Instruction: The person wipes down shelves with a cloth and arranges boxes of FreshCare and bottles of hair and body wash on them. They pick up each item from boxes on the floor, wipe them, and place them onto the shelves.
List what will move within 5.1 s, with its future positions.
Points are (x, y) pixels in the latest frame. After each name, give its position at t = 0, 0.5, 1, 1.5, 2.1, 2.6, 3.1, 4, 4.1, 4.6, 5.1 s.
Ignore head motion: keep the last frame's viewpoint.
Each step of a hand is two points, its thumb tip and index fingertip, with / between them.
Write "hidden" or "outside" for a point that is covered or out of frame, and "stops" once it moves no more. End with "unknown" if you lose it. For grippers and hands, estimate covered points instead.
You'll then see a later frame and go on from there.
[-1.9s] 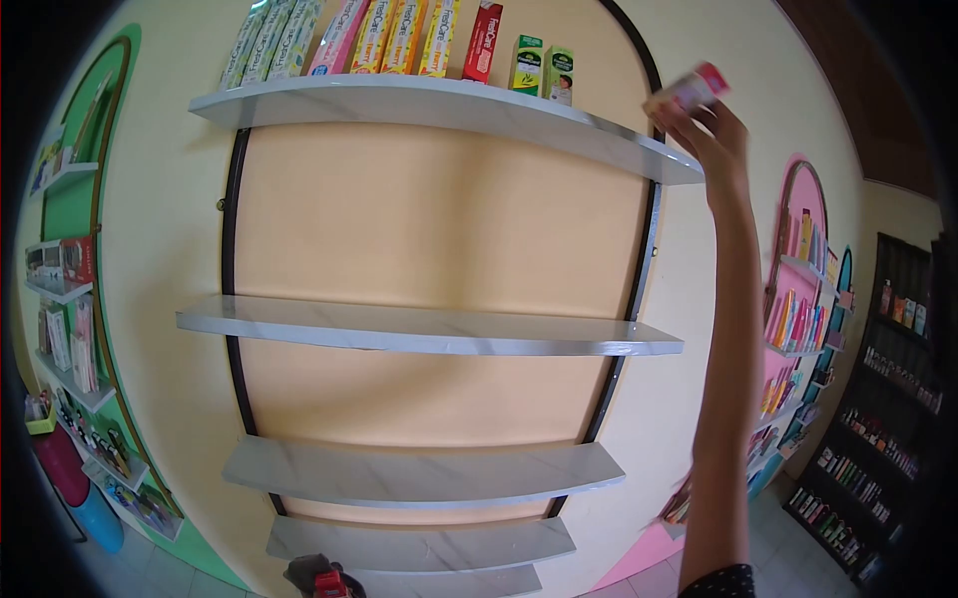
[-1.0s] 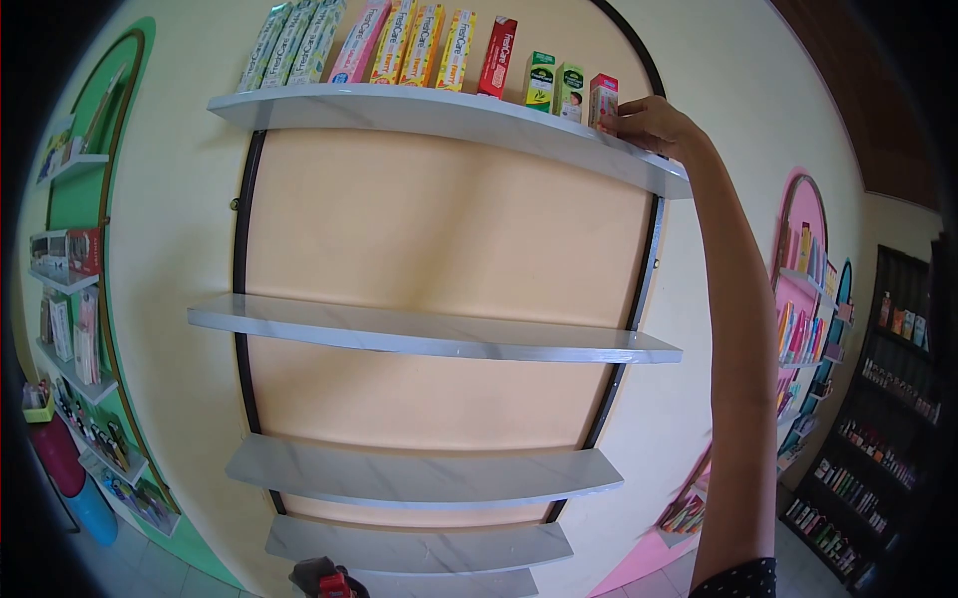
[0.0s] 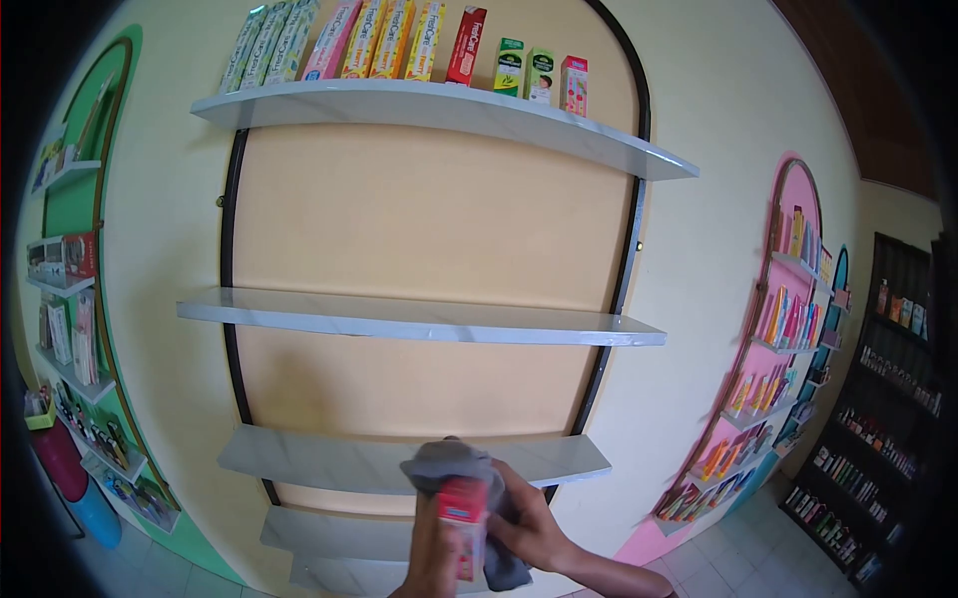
gray cloth: (454, 471) (456, 436) (310, 520) (215, 532) (210, 531) (207, 535) (211, 537) (363, 579) outside outside outside
small pink box: (461, 525) (498, 484) (697, 120) hidden hidden hidden hidden hidden hidden hidden hidden
left hand: (444, 528)/(451, 488) (502, 517)/(485, 453) (314, 563)/(322, 523) (232, 556)/(241, 538) (230, 555)/(233, 536) (225, 559)/(227, 540) (231, 562)/(234, 546) outside outside outside outside
right hand: (468, 521)/(466, 465) (496, 520)/(502, 449) (697, 133)/(700, 127) (588, 111)/(582, 111) (577, 102)/(568, 115) (581, 108)/(573, 114) (584, 115)/(576, 111) (738, 382)/(748, 350) (606, 565)/(607, 544) outside outside

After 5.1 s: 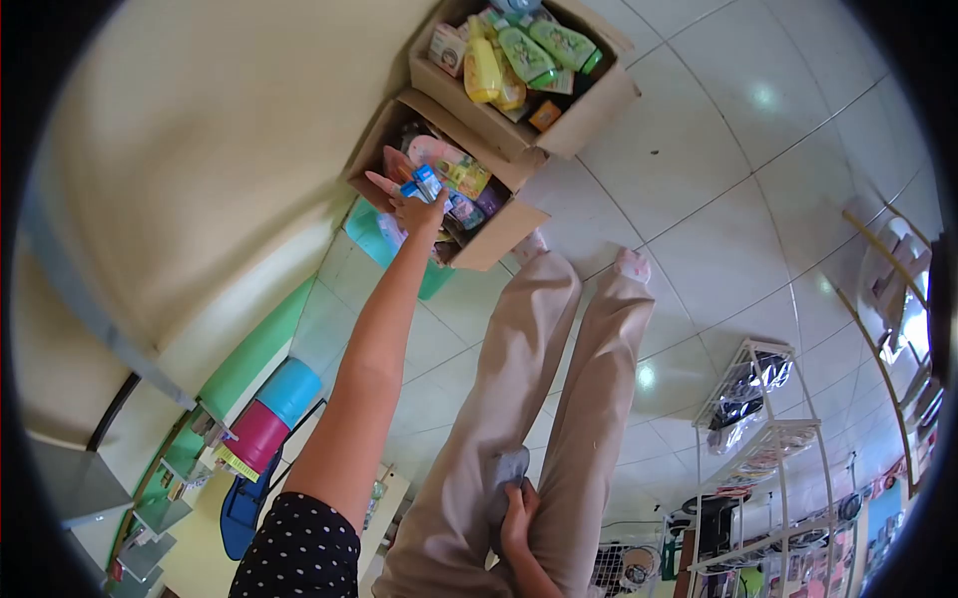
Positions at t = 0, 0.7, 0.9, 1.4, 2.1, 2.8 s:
small blue box: (431, 185) (434, 179) (451, 233) hidden hidden hidden
small blue box: (413, 194) (417, 192) (432, 241) hidden hidden hidden
left hand: (440, 192)/(402, 195) (450, 189)/(434, 184) (453, 241)/(451, 231) unknown
right hand: (510, 485)/(508, 491) (507, 487)/(508, 490) (527, 490)/(531, 492) unknown

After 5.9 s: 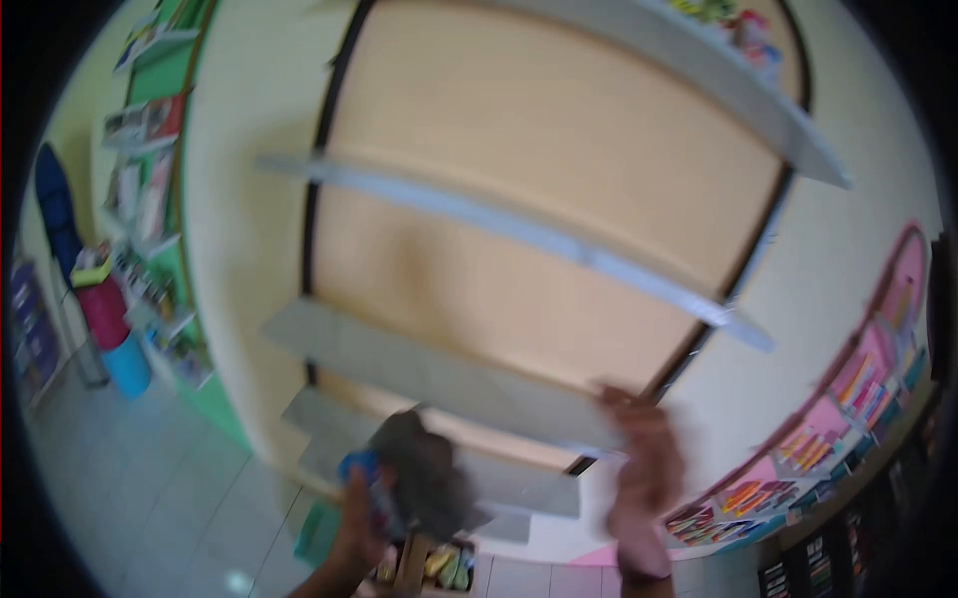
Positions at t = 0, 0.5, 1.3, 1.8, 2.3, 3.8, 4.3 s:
gray cloth: (424, 471) (458, 465) (455, 460) (440, 488) (429, 484) (422, 499) (485, 491)
small blue box: (370, 487) (431, 486) (487, 473) (892, 213) (798, 71) hidden (792, 69)
left hand: (343, 472)/(386, 463) (406, 460)/(463, 462) (482, 477)/(480, 458) (435, 490)/(441, 479) (426, 494)/(432, 479) (421, 510)/(423, 490) (470, 523)/(476, 468)
right hand: (610, 446)/(628, 395) (464, 510)/(458, 490) (496, 498)/(491, 474) (866, 239)/(863, 214) (791, 82)/(793, 93) (839, 135)/(845, 127) (479, 523)/(482, 496)

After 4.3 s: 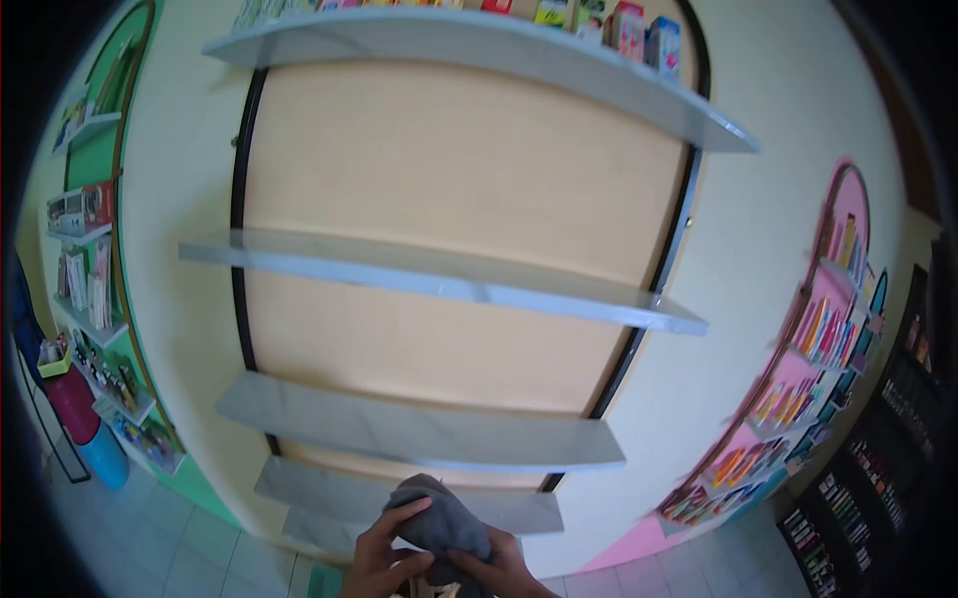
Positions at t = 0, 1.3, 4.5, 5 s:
gray cloth: (439, 526) (584, 432) hidden hidden
left hand: (427, 557)/(421, 507) (233, 521)/(235, 496) unknown
right hand: (444, 556)/(443, 531) (597, 449)/(603, 440) unknown

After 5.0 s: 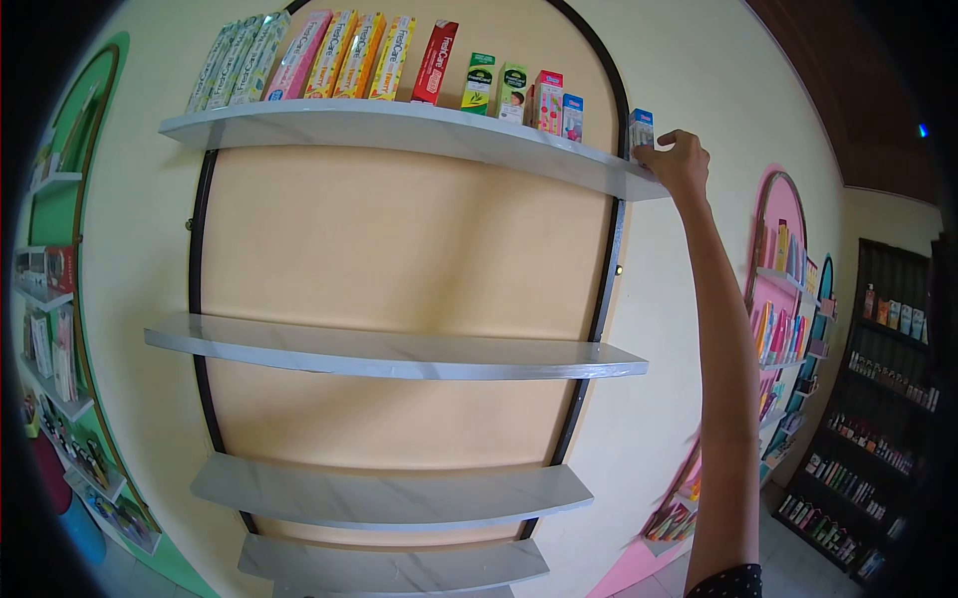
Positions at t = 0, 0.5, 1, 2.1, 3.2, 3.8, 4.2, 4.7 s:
gray cloth: hidden hidden hidden outside (478, 511) (534, 334) (276, 320) (416, 332)
small blue box: (572, 118) (572, 118) (574, 115) (594, 117) stops

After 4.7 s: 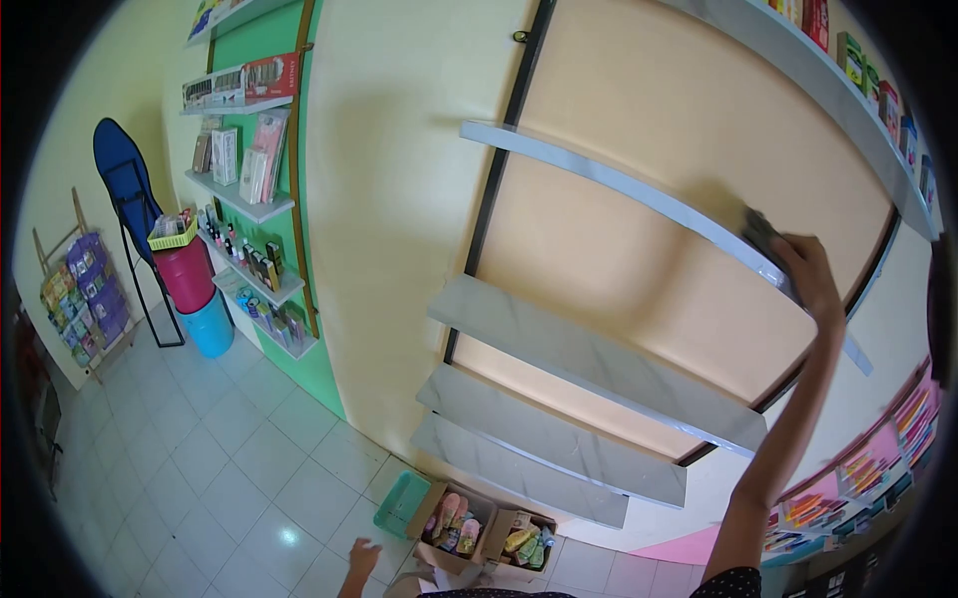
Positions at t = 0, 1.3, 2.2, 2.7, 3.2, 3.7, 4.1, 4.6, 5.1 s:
gray cloth: (765, 239) (674, 391) outside outside outside outside outside outside (543, 557)
light blue bottle: hidden (546, 537) (546, 537) (546, 537) (546, 538) (547, 551) outside (610, 573) (504, 54)
left hand: (380, 547)/(369, 542) (381, 564)/(375, 558) (517, 543)/(517, 536) (534, 548)/(526, 540) (552, 536)/(541, 534) (549, 556)/(543, 551) outside (591, 591)/(598, 567) (503, 68)/(498, 66)
right hand: (768, 230)/(766, 248) (675, 400)/(682, 387) outside outside outside outside outside outside/(620, 583) (570, 559)/(570, 532)

